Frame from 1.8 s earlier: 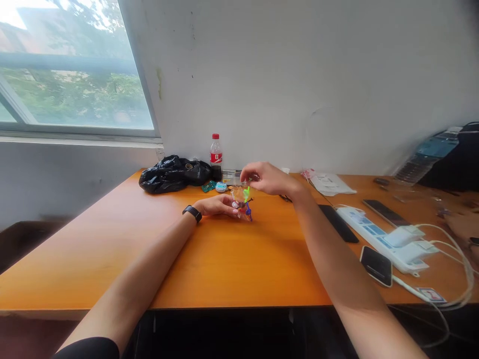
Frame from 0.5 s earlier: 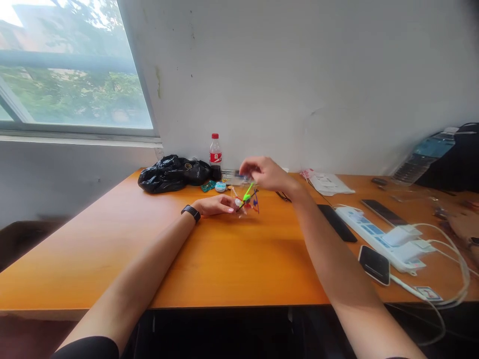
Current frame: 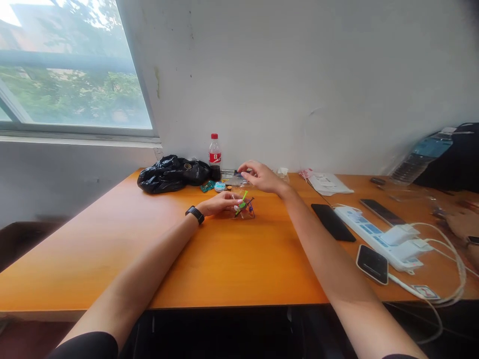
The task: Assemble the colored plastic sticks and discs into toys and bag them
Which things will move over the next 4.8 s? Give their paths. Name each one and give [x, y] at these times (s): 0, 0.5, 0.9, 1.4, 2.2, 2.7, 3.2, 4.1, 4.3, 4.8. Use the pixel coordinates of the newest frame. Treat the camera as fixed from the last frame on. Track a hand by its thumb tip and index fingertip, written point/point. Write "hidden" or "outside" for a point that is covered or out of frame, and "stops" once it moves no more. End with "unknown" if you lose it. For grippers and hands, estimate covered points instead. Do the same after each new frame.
clear plastic zip bag: [243, 206] [243, 215] [237, 240] [239, 243] [240, 238] [239, 239] [240, 242] [237, 252] [236, 246] [242, 237]
green stick-and-disc toy: [242, 203] [242, 216] [235, 234] [239, 240] [238, 238] [239, 238] [241, 240] [237, 248] [235, 243] [242, 236]
left hand: [244, 202]/[250, 203] [246, 211]/[245, 221] [237, 217]/[232, 224] [235, 218]/[231, 222] [230, 210]/[231, 209] [227, 212]/[231, 212] [236, 219]/[231, 206] [241, 219]/[238, 224] [237, 214]/[232, 223] [234, 214]/[230, 215]
right hand: [245, 176]/[239, 174] [243, 197]/[244, 194] [244, 216]/[245, 217] [245, 213]/[246, 213] [252, 210]/[247, 212] [253, 211]/[249, 214] [243, 218]/[244, 212] [239, 221]/[242, 223] [244, 216]/[247, 219] [251, 206]/[252, 210]

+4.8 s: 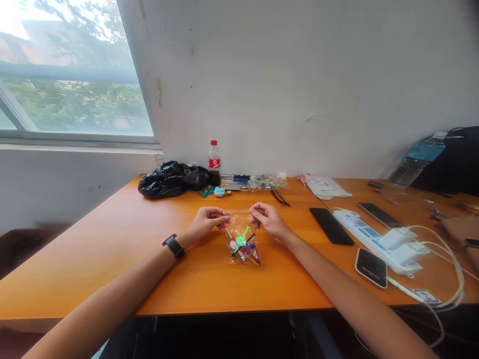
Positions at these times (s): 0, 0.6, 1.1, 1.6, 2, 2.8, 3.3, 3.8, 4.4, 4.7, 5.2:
clear plastic zip bag: [241, 240] [239, 246] [237, 252] [238, 242] [239, 240] [238, 249] [237, 236] [236, 237] [239, 242] [239, 244] [235, 241]
green stick-and-disc toy: [241, 239] [238, 243] [237, 250] [237, 241] [238, 238] [239, 245] [236, 235] [234, 234] [239, 241] [239, 240] [235, 237]
left hand: [232, 217]/[229, 219] [236, 221]/[235, 214] [237, 223]/[235, 222] [231, 219]/[232, 218] [232, 218]/[231, 218] [237, 222]/[233, 226] [231, 218]/[227, 218] [231, 218]/[228, 218] [238, 224]/[237, 226] [237, 225]/[235, 227] [232, 223]/[231, 229]
right hand: [249, 210]/[251, 214] [243, 220]/[244, 219] [239, 222]/[241, 224] [248, 217]/[242, 216] [250, 217]/[244, 218] [239, 224]/[240, 228] [247, 215]/[245, 214] [249, 217]/[245, 219] [237, 224]/[239, 228] [240, 224]/[241, 227] [241, 223]/[243, 226]

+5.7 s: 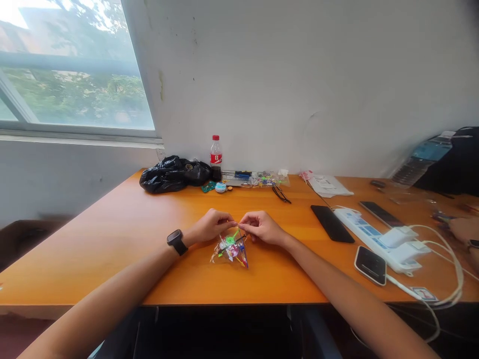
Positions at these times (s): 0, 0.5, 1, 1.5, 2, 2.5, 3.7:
clear plastic zip bag: [231, 246] [237, 241] [244, 236] [248, 221] [238, 177] stops
green stick-and-disc toy: [231, 240] [234, 236] [241, 233] [246, 219] hidden hidden hidden
left hand: [237, 224]/[231, 230] [235, 219]/[230, 225] [236, 223]/[228, 230] [225, 209]/[226, 222] [231, 224]/[236, 214] [241, 224]/[234, 192] unknown
right hand: [239, 226]/[241, 229] [241, 220]/[240, 226] [244, 217]/[246, 220] [257, 206]/[256, 208] [242, 225]/[238, 210] [232, 240]/[238, 198] [234, 234]/[221, 219]

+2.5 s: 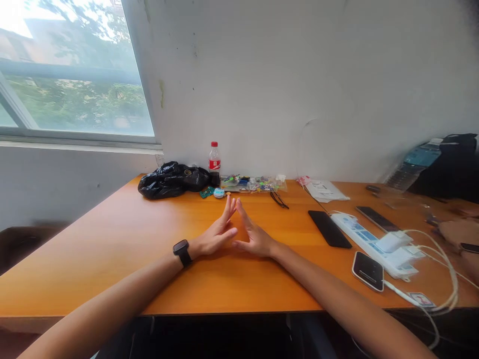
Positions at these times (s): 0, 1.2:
right hand: [230, 245]/[236, 203] [231, 240]/[219, 225]

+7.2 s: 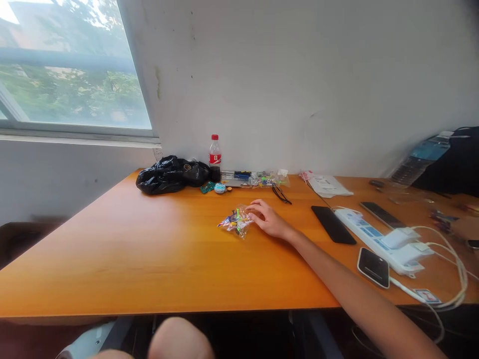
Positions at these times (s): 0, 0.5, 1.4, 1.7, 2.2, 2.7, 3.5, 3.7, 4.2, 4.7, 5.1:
clear plastic zip bag: [236, 221] [240, 224] [243, 217] [241, 216] [240, 213] [241, 214] [223, 155] [239, 164] [242, 177] [238, 179] [238, 179]
bunch of colored stick-and-disc toys: hidden hidden [233, 212] [237, 214] [237, 209] [245, 219] [239, 220] [238, 220] [240, 220] [242, 215] [244, 216]
right hand: [251, 214]/[246, 212] [252, 214]/[248, 210] [253, 217]/[258, 212] [254, 221]/[264, 217] [252, 218]/[258, 213] [247, 223]/[247, 215] [242, 228]/[241, 215] [242, 227]/[239, 217] [240, 233]/[237, 213] [247, 227]/[237, 220] [246, 227]/[240, 222]

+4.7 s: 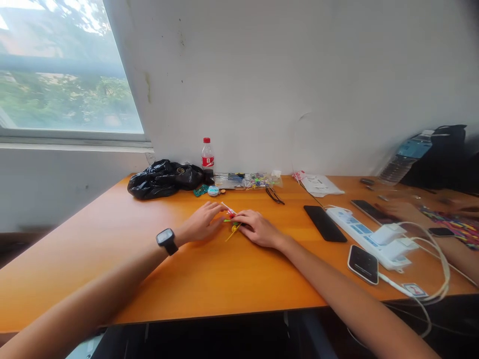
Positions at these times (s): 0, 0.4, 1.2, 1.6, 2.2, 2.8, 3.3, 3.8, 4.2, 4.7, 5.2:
yellow plastic stick: [232, 233] [232, 233] [230, 230] [226, 230] [217, 222] [219, 213] [201, 211] [201, 225] [204, 230] stops
yellow plastic disc: [234, 228] [234, 228] [232, 230] [221, 232] [214, 226] [218, 217] [199, 214] [203, 215] [197, 217] [190, 219] [191, 217]
left hand: [226, 218]/[232, 213] [226, 233]/[236, 225] [227, 234]/[231, 231] [222, 237]/[222, 233] [222, 231]/[219, 228] [222, 223]/[222, 218] [203, 221]/[197, 216] [203, 227]/[198, 223] [203, 230]/[197, 225] [196, 224]/[196, 220] [200, 223]/[200, 219]
right hand: [238, 228]/[228, 222] [238, 228]/[231, 224] [237, 228]/[231, 224] [244, 225]/[243, 226] [245, 224]/[244, 221] [225, 227]/[220, 217] [199, 216]/[203, 213] [197, 222]/[202, 215] [198, 224]/[202, 217] [202, 226]/[203, 206] [230, 209]/[230, 210]

